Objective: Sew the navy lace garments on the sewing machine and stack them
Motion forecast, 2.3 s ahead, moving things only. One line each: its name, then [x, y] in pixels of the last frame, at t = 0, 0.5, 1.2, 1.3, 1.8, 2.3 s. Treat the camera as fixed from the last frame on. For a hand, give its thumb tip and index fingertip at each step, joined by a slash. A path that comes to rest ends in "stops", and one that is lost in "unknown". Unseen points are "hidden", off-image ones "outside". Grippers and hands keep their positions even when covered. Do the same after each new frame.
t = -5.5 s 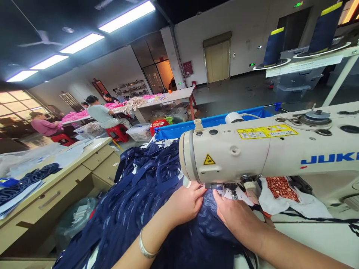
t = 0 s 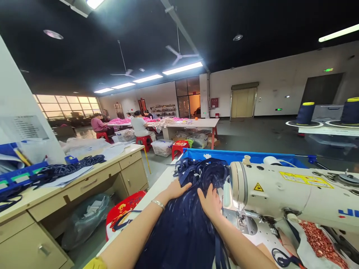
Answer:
navy lace bra: [194, 217] [195, 204] [201, 207] [198, 209] [202, 218] [206, 220]
pile of navy bras with long straps: [185, 200] [187, 191] [180, 194] [177, 195] [179, 200] [179, 200]
left hand: [190, 183]/[184, 178] [202, 177]/[202, 166] [220, 228]/[214, 196] [220, 251]/[212, 202] [233, 216]/[228, 214] [245, 251]/[237, 215]
right hand: [200, 190]/[212, 185] [203, 195]/[212, 186] [210, 193]/[213, 186] [212, 192]/[212, 186] [282, 230]/[279, 237] [310, 229]/[301, 228]

